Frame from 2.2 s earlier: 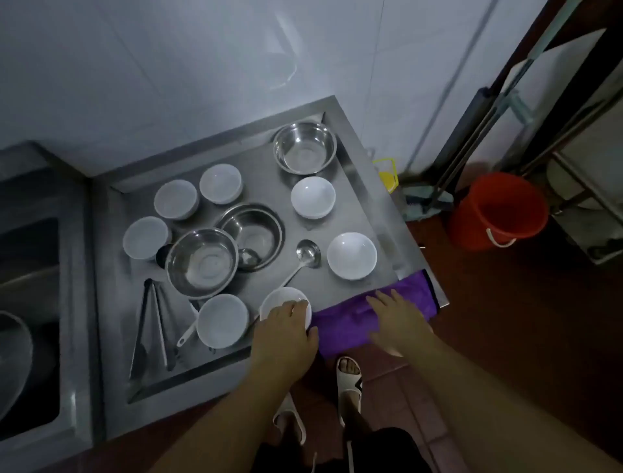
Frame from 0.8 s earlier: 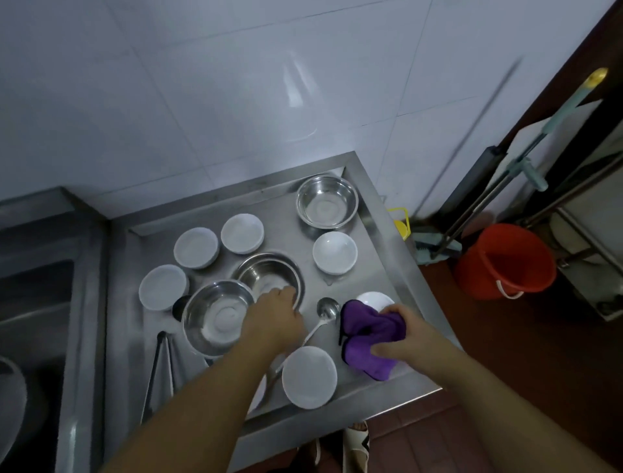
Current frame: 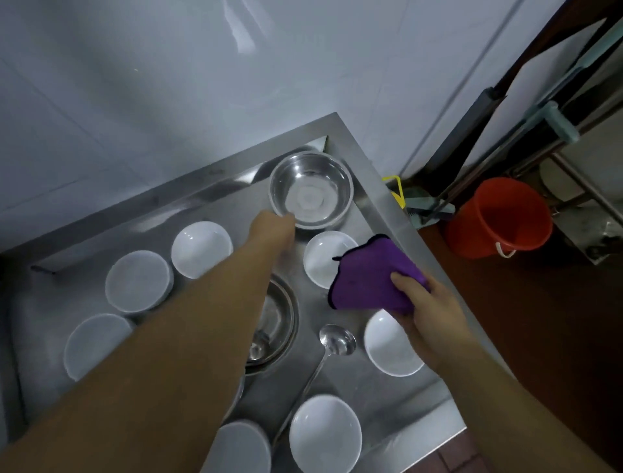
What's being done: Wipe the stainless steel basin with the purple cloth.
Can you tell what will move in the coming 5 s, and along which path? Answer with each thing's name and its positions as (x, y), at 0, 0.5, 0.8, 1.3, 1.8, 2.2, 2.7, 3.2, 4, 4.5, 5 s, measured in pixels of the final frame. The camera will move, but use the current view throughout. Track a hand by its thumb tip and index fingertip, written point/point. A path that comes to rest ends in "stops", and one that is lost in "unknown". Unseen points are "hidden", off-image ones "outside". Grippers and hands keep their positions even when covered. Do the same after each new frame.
purple cloth: (374, 277) (381, 287) (390, 284) (318, 446) outside outside outside hidden outside hidden outside
stainless steel basin: (311, 190) (299, 190) (294, 223) outside outside hidden hidden hidden hidden hidden hidden
left hand: (288, 214)/(282, 224) (282, 209)/(283, 210) (272, 245)/(276, 245) outside/(295, 448) outside outside unknown
right hand: (391, 277)/(389, 274) (403, 290)/(398, 281) (411, 288)/(409, 281) outside/(309, 418) outside outside outside unknown

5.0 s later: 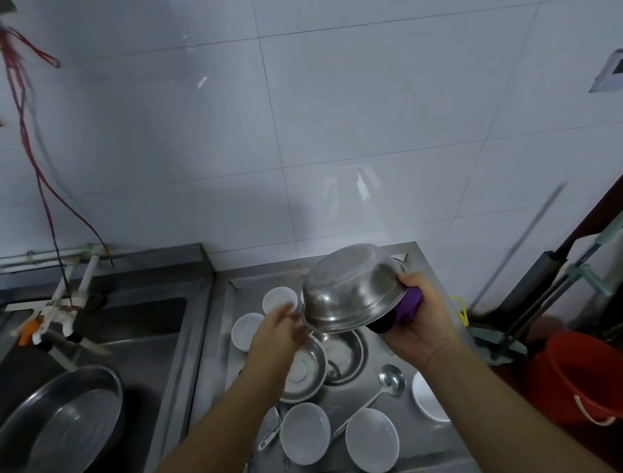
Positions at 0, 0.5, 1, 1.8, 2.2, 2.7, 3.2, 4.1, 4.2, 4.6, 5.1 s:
purple cloth: (401, 307) (381, 329) (355, 276) (379, 275) (370, 291) (348, 309) (345, 284) (359, 313) (352, 313) (333, 276) (353, 312)
stainless steel basin: (352, 288) (324, 286) (336, 295) (349, 298) (346, 316) (325, 274) (339, 312) (321, 288) (322, 284) (338, 316) (318, 280)
left hand: (297, 320)/(302, 299) (290, 300)/(304, 297) (331, 295)/(345, 294) (334, 308)/(351, 294) (337, 305)/(357, 292) (324, 276)/(337, 264) (325, 275)/(343, 272) (289, 272)/(310, 270) (291, 268)/(313, 267) (316, 288)/(341, 289) (329, 296)/(340, 309)
right hand: (390, 278)/(371, 272) (397, 295)/(370, 303) (347, 290)/(343, 257) (378, 243)/(361, 256) (369, 264)/(354, 279) (352, 282)/(341, 289) (334, 288)/(330, 261) (364, 289)/(359, 282) (359, 290)/(365, 275) (323, 264)/(322, 253) (344, 283)/(331, 285)

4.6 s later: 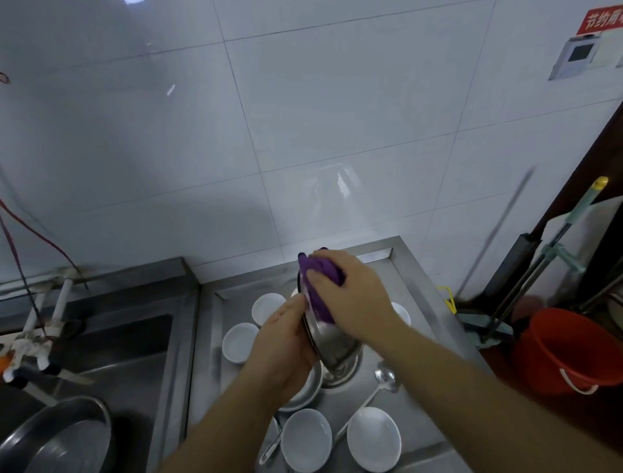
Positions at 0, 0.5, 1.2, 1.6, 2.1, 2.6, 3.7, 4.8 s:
purple cloth: (320, 282) (344, 315) (360, 344) (351, 346) (392, 342) (431, 285) (408, 272) (353, 335)
stainless steel basin: (329, 322) (307, 286) (306, 307) (299, 305) (335, 315) (380, 279) (371, 274) (378, 274)
stainless steel basin: (305, 389) (305, 389) (305, 389) (305, 389) (305, 389) (305, 389) (305, 389) (294, 372)
left hand: (304, 295)/(329, 294) (318, 302)/(330, 315) (323, 352)/(324, 344) (250, 293)/(253, 284) (290, 306)/(295, 304) (348, 277)/(345, 272) (351, 284)/(350, 277) (289, 357)/(292, 347)
right hand: (309, 271)/(307, 258) (332, 286)/(320, 289) (339, 309)/(338, 309) (330, 313)/(330, 312) (375, 314)/(370, 315) (414, 276)/(419, 272) (402, 267)/(401, 266) (346, 328)/(347, 325)

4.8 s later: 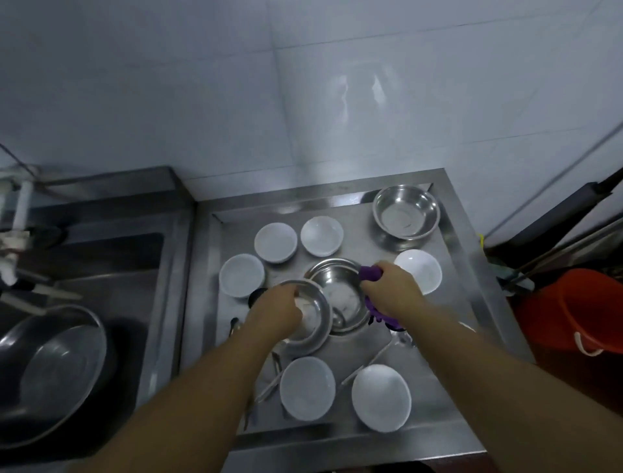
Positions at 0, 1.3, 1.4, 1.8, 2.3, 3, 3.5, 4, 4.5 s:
purple cloth: (375, 295) (351, 325) (344, 321) (266, 276) (292, 215) (322, 247) (320, 234) (316, 167) (334, 222)
stainless steel basin: (297, 317) (295, 309) (294, 306) (311, 273) (322, 199) (356, 242) (337, 207) (340, 205) (353, 195)
left hand: (293, 307)/(297, 295) (266, 321)/(266, 319) (264, 317)/(265, 317) (256, 298)/(255, 309) (254, 238)/(234, 264) (306, 279)/(323, 246) (307, 258)/(303, 207) (302, 249)/(274, 186) (330, 255)/(295, 167)
right hand: (367, 285)/(368, 280) (344, 321)/(346, 320) (335, 314)/(338, 313) (265, 304)/(262, 258) (298, 230)/(306, 183) (334, 247)/(313, 191) (309, 241)/(306, 215) (337, 178)/(317, 124) (337, 219)/(322, 210)

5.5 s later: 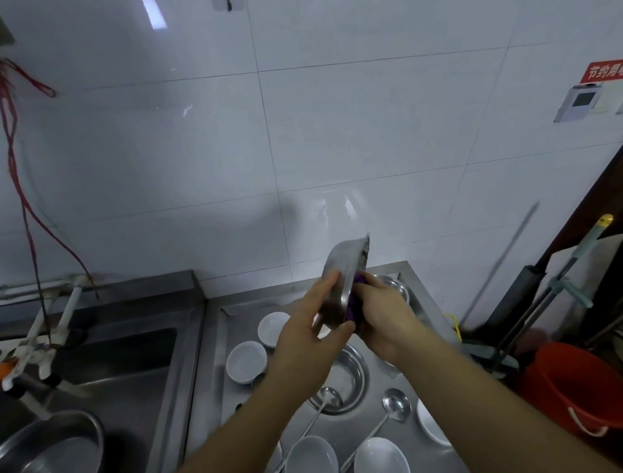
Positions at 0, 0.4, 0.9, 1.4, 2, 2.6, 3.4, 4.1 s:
purple cloth: (356, 297) (388, 311) (404, 327) (408, 342) (364, 312) (386, 299) (360, 284) (380, 314)
stainless steel basin: (345, 280) (361, 300) (366, 301) (332, 305) (363, 330) (349, 304) (356, 318) (357, 292)
left hand: (349, 322)/(333, 271) (353, 346)/(365, 297) (319, 328)/(339, 333) (311, 294)/(325, 294) (348, 304)/(367, 305) (321, 296)/(337, 291) (333, 301)/(352, 295) (352, 304)/(367, 306)
right hand: (348, 289)/(335, 273) (380, 256)/(357, 269) (394, 281)/(378, 278) (412, 310)/(403, 320) (357, 305)/(347, 286) (381, 270)/(375, 281) (352, 279)/(351, 260) (368, 294)/(353, 300)

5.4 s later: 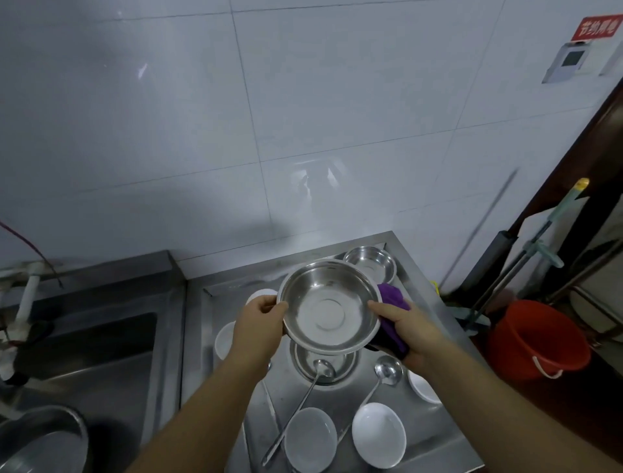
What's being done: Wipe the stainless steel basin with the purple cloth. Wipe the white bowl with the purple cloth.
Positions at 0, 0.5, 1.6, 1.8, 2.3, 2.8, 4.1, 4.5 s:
purple cloth: (391, 314) (426, 284) (429, 258) (422, 255) (405, 256) (415, 260) (432, 328) (442, 328)
stainless steel basin: (329, 306) (373, 282) (392, 258) (388, 255) (377, 261) (375, 264) stops
left hand: (283, 307)/(293, 306) (336, 281)/(340, 279) (364, 261)/(373, 253) (363, 262)/(371, 249) (352, 265)/(360, 262) (345, 276)/(351, 275) (376, 324)/(371, 334) (378, 321)/(378, 330)
right hand: (367, 305)/(367, 301) (413, 286)/(416, 280) (418, 258)/(426, 248) (414, 255)/(420, 245) (399, 256)/(405, 249) (409, 254)/(416, 253) (420, 320)/(427, 316) (433, 321)/(438, 316)

